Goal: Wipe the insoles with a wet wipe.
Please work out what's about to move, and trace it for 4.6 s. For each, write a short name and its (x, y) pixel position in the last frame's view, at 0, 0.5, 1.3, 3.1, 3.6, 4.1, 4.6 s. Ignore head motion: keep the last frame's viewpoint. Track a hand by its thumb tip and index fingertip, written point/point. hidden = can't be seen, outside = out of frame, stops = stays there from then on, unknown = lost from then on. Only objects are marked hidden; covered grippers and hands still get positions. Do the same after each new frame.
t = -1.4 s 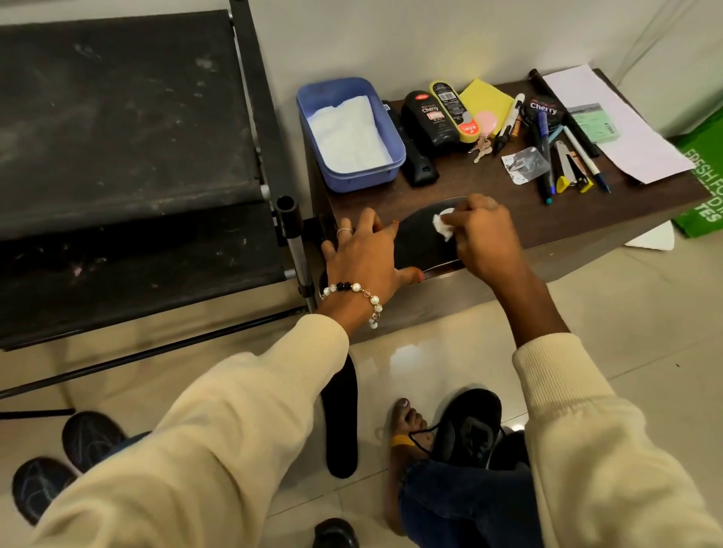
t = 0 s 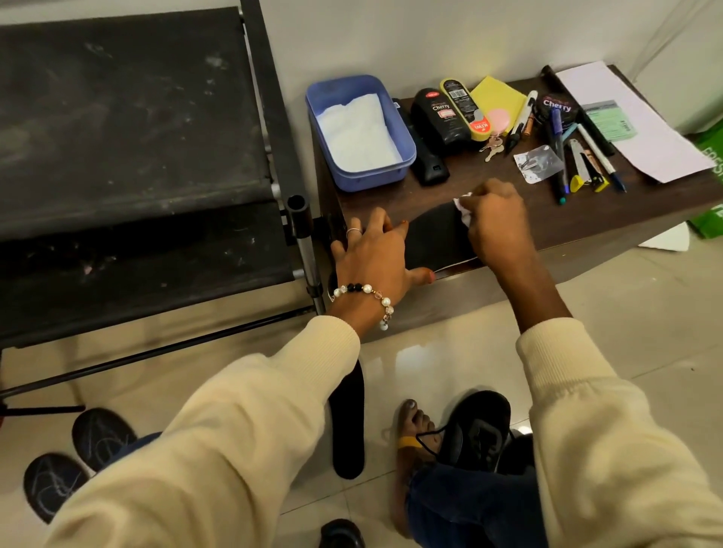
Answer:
white wet wipe: (463, 209) (491, 215) (482, 228) (325, 450) (323, 466) (282, 452) outside
plain black insole: (418, 243) (425, 241) (424, 241) hidden hidden (297, 388) (297, 388)
right hand: (469, 209)/(470, 194) (509, 217)/(502, 211) (496, 232)/(490, 210) (310, 455)/(322, 452) (314, 441)/(325, 429) (257, 438)/(265, 432) outside

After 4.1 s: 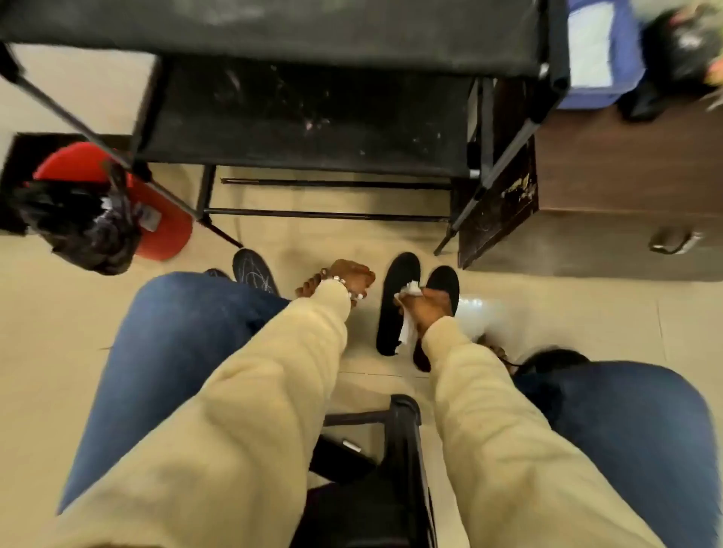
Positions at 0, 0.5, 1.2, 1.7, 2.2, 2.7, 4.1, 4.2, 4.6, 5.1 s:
white wet wipe: (408, 314) (262, 241) (282, 289) (283, 305) (224, 265) (154, 216) (637, 220) (652, 223) (615, 188) (538, 189)
black insole with white scribbles: (256, 277) (256, 277) (256, 277) (257, 292) (200, 276) (75, 176) (633, 172) (631, 172) (634, 163) (623, 167)
left hand: (365, 280)/(367, 278) (150, 197)/(165, 197) (226, 311)/(232, 306) (249, 309)/(253, 305) (185, 293)/(190, 291) (9, 210)/(30, 201) (576, 220)/(555, 168) (574, 217)/(555, 165) (568, 214)/(552, 162) (558, 218)/(552, 167)
right hand: (393, 297)/(397, 296) (233, 228)/(235, 223) (268, 287)/(268, 287) (269, 297)/(272, 294) (211, 270)/(208, 265) (92, 195)/(90, 184) (639, 189)/(643, 194) (649, 187)/(661, 196) (618, 173)/(617, 156) (550, 197)/(546, 188)

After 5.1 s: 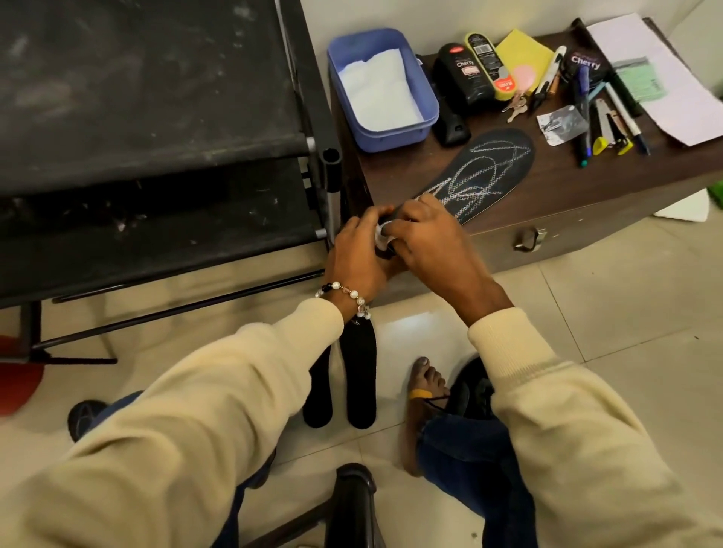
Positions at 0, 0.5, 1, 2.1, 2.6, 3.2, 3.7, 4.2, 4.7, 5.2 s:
white wet wipe: (383, 236) (388, 240) (404, 234) (386, 233) (407, 239) (431, 239) (396, 231) (406, 217) (390, 225) (427, 225)
right hand: (396, 242)/(391, 232) (412, 253)/(396, 241) (423, 245)/(411, 235) (399, 228)/(388, 232) (428, 246)/(410, 246) (448, 237)/(429, 234) (414, 231)/(402, 229) (429, 221)/(410, 213) (403, 232)/(392, 221) (452, 216)/(432, 208)

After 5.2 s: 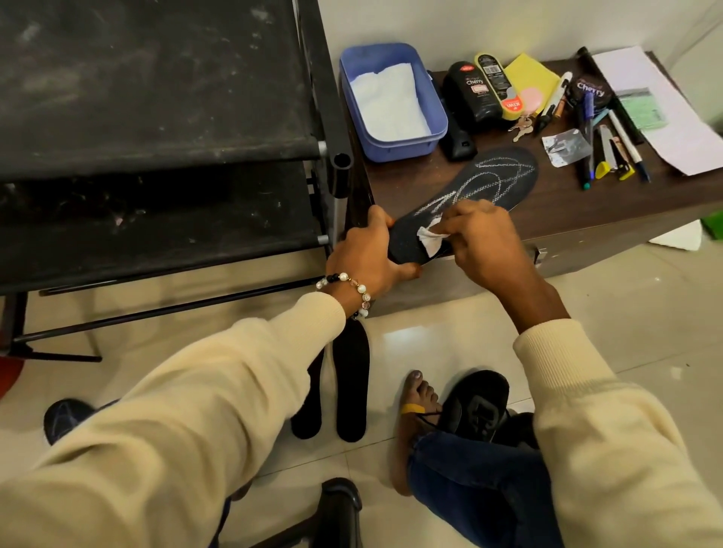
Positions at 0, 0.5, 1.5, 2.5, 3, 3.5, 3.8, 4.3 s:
white wet wipe: (430, 237) (419, 257) (433, 227) (407, 226) (429, 210) (434, 219) (435, 230) (439, 234)
black insole with white scribbles: (461, 197) (462, 201) (466, 193) (470, 188) (470, 184) (470, 185) (467, 193) (471, 200)
right hand: (456, 230)/(436, 221) (441, 258)/(422, 252) (455, 225)/(441, 213) (426, 228)/(412, 216) (457, 221)/(436, 195) (460, 222)/(437, 201) (466, 226)/(435, 210) (466, 241)/(440, 217)

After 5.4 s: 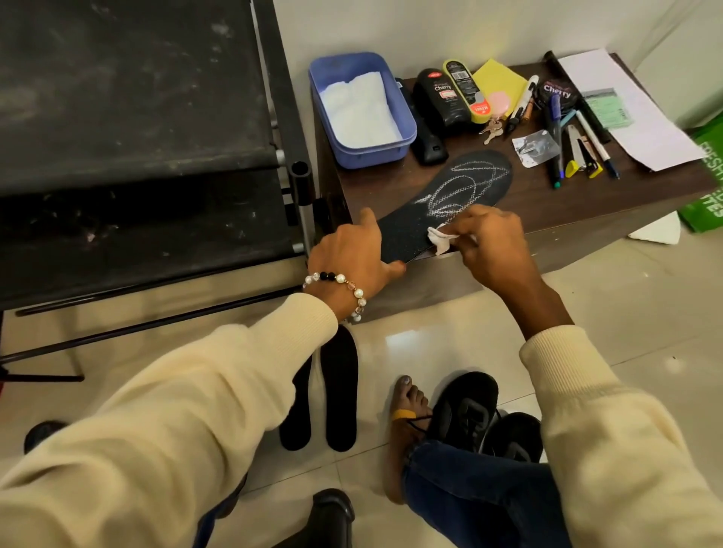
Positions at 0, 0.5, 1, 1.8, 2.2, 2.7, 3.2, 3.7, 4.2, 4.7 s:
white wet wipe: (441, 240) (456, 227) (428, 239) (400, 236) (404, 227) (398, 231) (414, 229) (420, 210) (420, 207) (410, 210)
black insole with white scribbles: (441, 207) (441, 208) (441, 205) (442, 199) (443, 196) stops
right hand: (457, 236)/(444, 224) (472, 225)/(459, 212) (444, 230)/(429, 223) (418, 233)/(405, 222) (418, 228)/(409, 217) (417, 230)/(403, 225) (432, 224)/(418, 216) (440, 216)/(428, 194) (443, 217)/(427, 190) (428, 221)/(410, 191)

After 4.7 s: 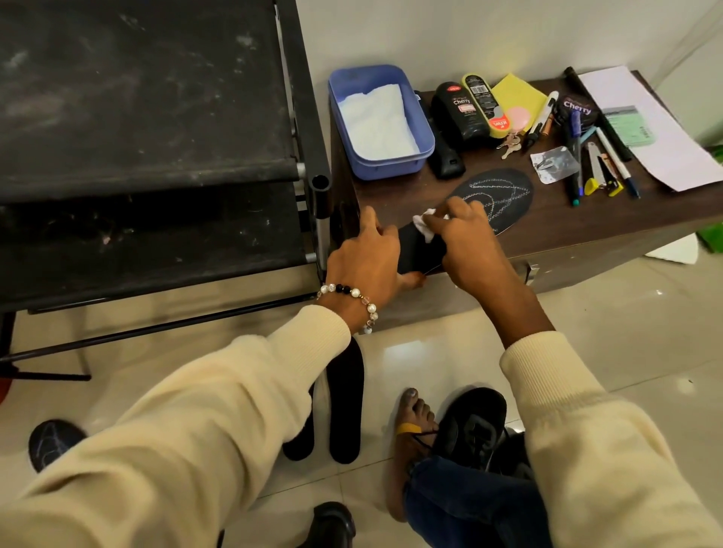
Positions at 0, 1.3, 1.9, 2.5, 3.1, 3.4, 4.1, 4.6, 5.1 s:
white wet wipe: (425, 224) (456, 247) (454, 248) (456, 253) (473, 242) (444, 250) (467, 238) (462, 235) (446, 234)
black insole with white scribbles: (461, 207) (454, 220) (454, 219) (454, 218) (452, 220) (452, 216) (451, 220) (450, 220) (451, 214)
left hand: (421, 275)/(385, 239) (432, 267)/(398, 231) (434, 267)/(398, 230) (434, 266)/(398, 229) (434, 267)/(403, 226) (436, 266)/(403, 226) (433, 269)/(402, 227) stops
right hand: (443, 235)/(426, 204) (489, 253)/(459, 228) (481, 252)/(453, 228) (483, 252)/(454, 230) (495, 251)/(474, 223) (468, 253)/(438, 230) (482, 239)/(473, 226) (481, 241)/(467, 226) (468, 242)/(446, 222)

